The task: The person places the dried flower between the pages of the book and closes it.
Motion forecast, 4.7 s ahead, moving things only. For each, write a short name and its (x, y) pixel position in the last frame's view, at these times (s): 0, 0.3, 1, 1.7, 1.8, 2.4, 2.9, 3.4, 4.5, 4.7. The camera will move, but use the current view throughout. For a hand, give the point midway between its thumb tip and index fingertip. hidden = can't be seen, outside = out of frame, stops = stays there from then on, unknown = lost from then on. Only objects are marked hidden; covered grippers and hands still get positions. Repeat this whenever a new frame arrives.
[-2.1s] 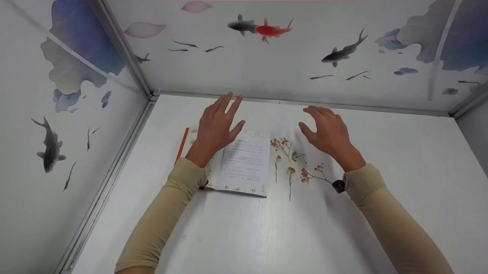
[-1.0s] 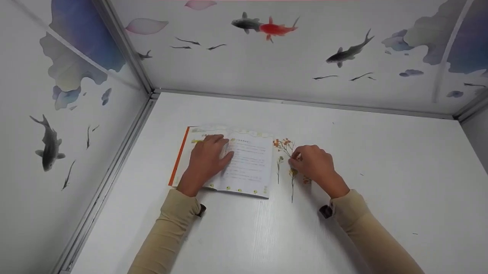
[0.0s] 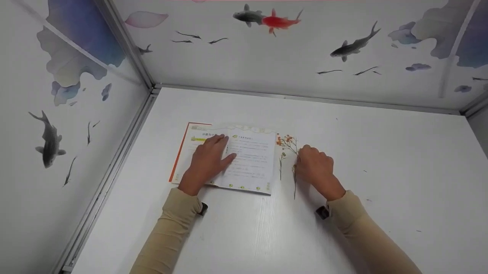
orange dried flower sprig: (288, 143) (288, 143) (287, 142) (287, 143) (287, 143) (284, 145) (284, 141) (269, 138) (240, 146) (242, 147)
right hand: (305, 162) (301, 155) (303, 147) (304, 149) (301, 150) (302, 155) (302, 150) (285, 147) (257, 151) (265, 143)

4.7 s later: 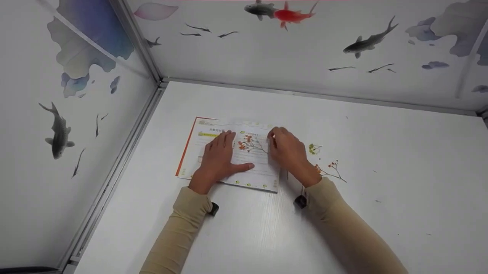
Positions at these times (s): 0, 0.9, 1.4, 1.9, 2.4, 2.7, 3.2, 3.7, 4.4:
left hand: (247, 150) (247, 150) (274, 175) (279, 179) (277, 175) (275, 171) (267, 170) (263, 162) (216, 145)
right hand: (273, 140) (277, 141) (277, 140) (278, 141) (278, 142) (279, 142) (294, 129) (275, 143) (274, 145)

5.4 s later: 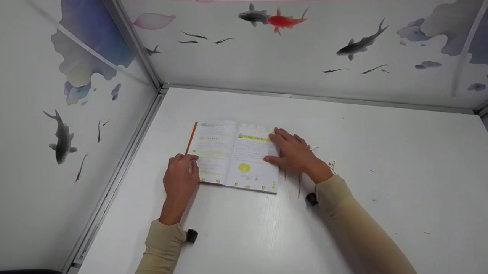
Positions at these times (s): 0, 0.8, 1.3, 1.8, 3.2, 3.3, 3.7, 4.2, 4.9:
short green dried flower sprig: hidden hidden hidden hidden (309, 148) (309, 148) (299, 147) (263, 153) (256, 151)
left hand: (200, 161) (238, 153) (243, 160) stops
right hand: (271, 147) (271, 147) (272, 147) (293, 145) (323, 152) (324, 152) (313, 150) (278, 153) (269, 151)

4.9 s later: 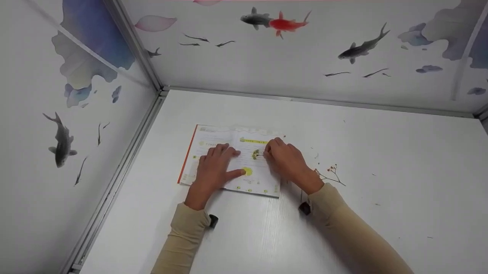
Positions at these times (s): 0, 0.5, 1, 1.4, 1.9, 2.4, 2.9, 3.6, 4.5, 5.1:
left hand: (245, 162) (245, 163) (245, 163) (246, 164) (268, 177) (282, 184) (283, 182) (281, 175) (278, 167) (261, 159)
right hand: (270, 154) (280, 145) stops

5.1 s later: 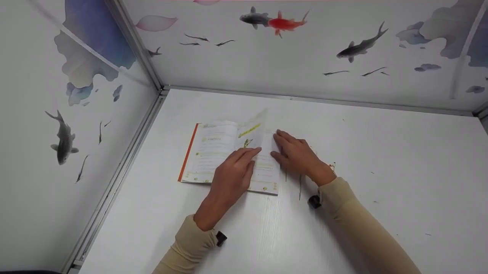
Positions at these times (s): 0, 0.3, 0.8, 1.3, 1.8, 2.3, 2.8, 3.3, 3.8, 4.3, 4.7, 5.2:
thin-stemmed dried flower with small green head: (286, 174) (286, 174) (286, 174) (286, 174) (286, 174) (286, 174) (286, 174) (286, 174) (286, 174) (295, 154) (293, 147) (293, 145)
left hand: (260, 156) (246, 151) (217, 148) (200, 155) (205, 162) (227, 158) (246, 161) stops

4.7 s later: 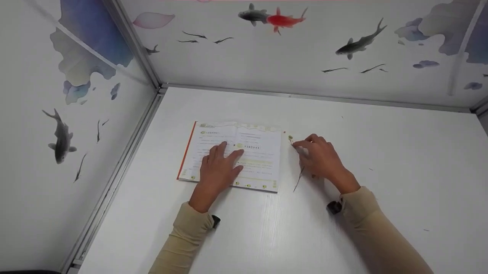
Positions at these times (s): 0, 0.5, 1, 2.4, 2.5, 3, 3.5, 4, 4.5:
thin-stemmed dried flower with small green head: (293, 144) (292, 142) (293, 146) (254, 149) stops
right hand: (300, 152) (306, 150) (314, 152) (272, 152) (271, 152) (281, 140) stops

